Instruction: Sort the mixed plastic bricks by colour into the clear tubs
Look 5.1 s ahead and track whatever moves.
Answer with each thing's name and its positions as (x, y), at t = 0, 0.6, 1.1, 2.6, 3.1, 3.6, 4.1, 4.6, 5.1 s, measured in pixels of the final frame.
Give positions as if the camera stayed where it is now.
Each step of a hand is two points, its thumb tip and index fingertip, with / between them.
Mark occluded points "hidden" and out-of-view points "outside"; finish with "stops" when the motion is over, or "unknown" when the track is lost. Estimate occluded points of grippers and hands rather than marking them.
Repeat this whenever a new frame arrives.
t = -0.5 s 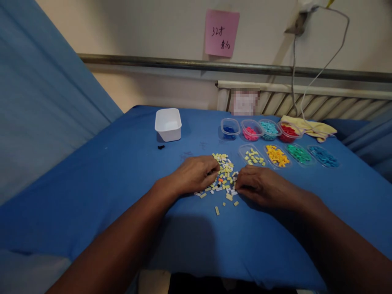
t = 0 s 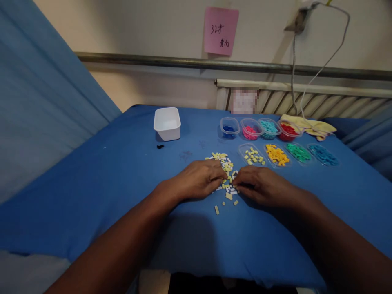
left hand: (223, 180)/(225, 184) (225, 179)/(226, 182) (220, 171)/(225, 168) (207, 175)/(212, 178) (207, 175)/(213, 177) (205, 179)/(212, 182) (202, 186)/(213, 187) (199, 181)/(205, 184) (209, 187)/(213, 189)
right hand: (239, 188)/(235, 189) (233, 182)/(228, 184) (231, 183)/(230, 188) (229, 191)/(223, 191) (229, 193)/(224, 189) (228, 189)/(221, 189) (227, 189)/(225, 193) stops

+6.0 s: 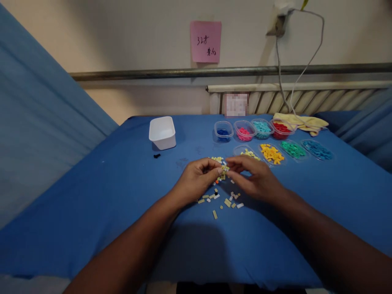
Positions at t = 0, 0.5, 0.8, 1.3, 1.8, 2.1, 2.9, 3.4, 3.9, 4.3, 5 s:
pale yellow brick: (224, 168) (225, 170) (230, 172) (232, 164) hidden hidden hidden hidden hidden hidden hidden
left hand: (224, 169)/(222, 171) (228, 172)/(227, 171) (230, 177)/(228, 177) (221, 168)/(223, 169) (207, 179)/(212, 181) (211, 185)/(217, 185) (209, 185)/(213, 189) (205, 190)/(208, 192) (206, 189)/(213, 191) (213, 178)/(214, 180) (240, 149)/(242, 145)
right hand: (232, 170)/(227, 162) (230, 172)/(228, 172) (233, 173)/(227, 174) (235, 166)/(231, 165) (242, 163)/(236, 162) (232, 183)/(225, 186) (222, 181)/(222, 185) (229, 180)/(223, 182) (237, 173)/(230, 172) (263, 146)/(259, 144) (244, 165)/(254, 178)

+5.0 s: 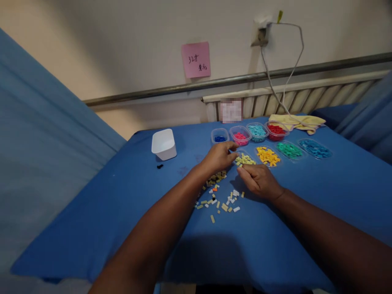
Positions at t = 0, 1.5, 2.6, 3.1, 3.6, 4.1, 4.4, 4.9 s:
left hand: (236, 155)/(238, 150) (212, 183)/(215, 185) (215, 188)/(222, 187) (216, 189)/(225, 189) (215, 189)/(222, 192) (215, 186)/(220, 190) (228, 164)/(233, 165) (232, 150)/(237, 148)
right hand: (238, 171)/(249, 183) (233, 184)/(234, 189) stops

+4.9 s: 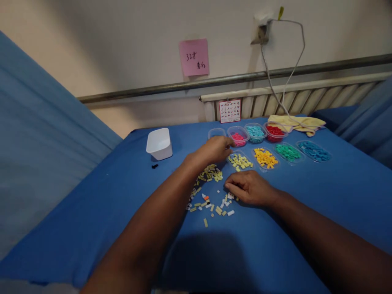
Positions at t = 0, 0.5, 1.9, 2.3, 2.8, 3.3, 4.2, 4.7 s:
left hand: (229, 152)/(234, 149) (189, 166)/(193, 165) stops
right hand: (227, 187)/(228, 191) (221, 178)/(214, 175) (228, 183)/(223, 184) (226, 185)/(225, 189) (241, 158)/(238, 157) (217, 183)/(214, 183) (232, 162)/(231, 161) (243, 163)/(240, 162)

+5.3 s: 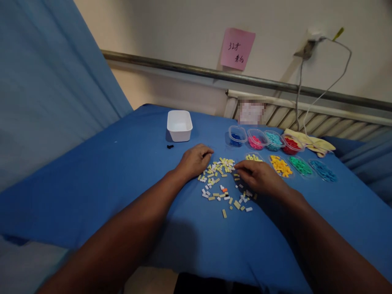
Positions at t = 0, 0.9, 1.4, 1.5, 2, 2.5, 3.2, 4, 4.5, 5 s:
left hand: (209, 155)/(214, 154) (209, 155)/(215, 154) (209, 156)/(214, 154) (209, 156)/(214, 154) (209, 156)/(214, 154) (209, 157)/(215, 155) (209, 157)/(215, 155) (206, 155)/(211, 154) (203, 179)/(206, 181) (206, 169)/(209, 170)
right hand: (239, 171)/(232, 169) (237, 178)/(234, 180) (243, 180)/(236, 177) (245, 180)/(236, 177) (238, 179)/(237, 180) (217, 184)/(212, 188) (211, 186)/(211, 190) (259, 161)/(255, 160) (253, 162)/(248, 161) (228, 184)/(218, 182)

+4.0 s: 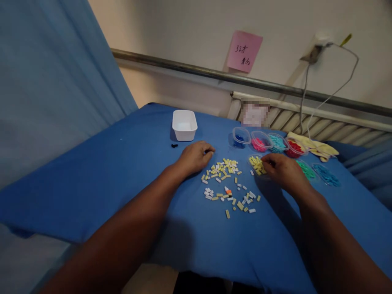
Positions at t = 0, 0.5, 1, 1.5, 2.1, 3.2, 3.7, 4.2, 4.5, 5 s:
left hand: (211, 155)/(216, 154) (208, 178)/(210, 180) (211, 169)/(214, 169) (213, 173)/(215, 176) (219, 172)/(218, 173) (239, 162)/(239, 165) (225, 155)/(225, 148) (214, 167)/(221, 166) (215, 164)/(216, 167) (238, 168)/(236, 166)
right hand: (264, 163)/(260, 162) (258, 164)/(253, 162) (233, 184)/(222, 182) (235, 184)/(224, 182) (226, 176)/(220, 175) (234, 166)/(229, 164) (251, 161)/(247, 158) (264, 160)/(259, 157) (238, 178)/(232, 176) (241, 172)/(236, 166)

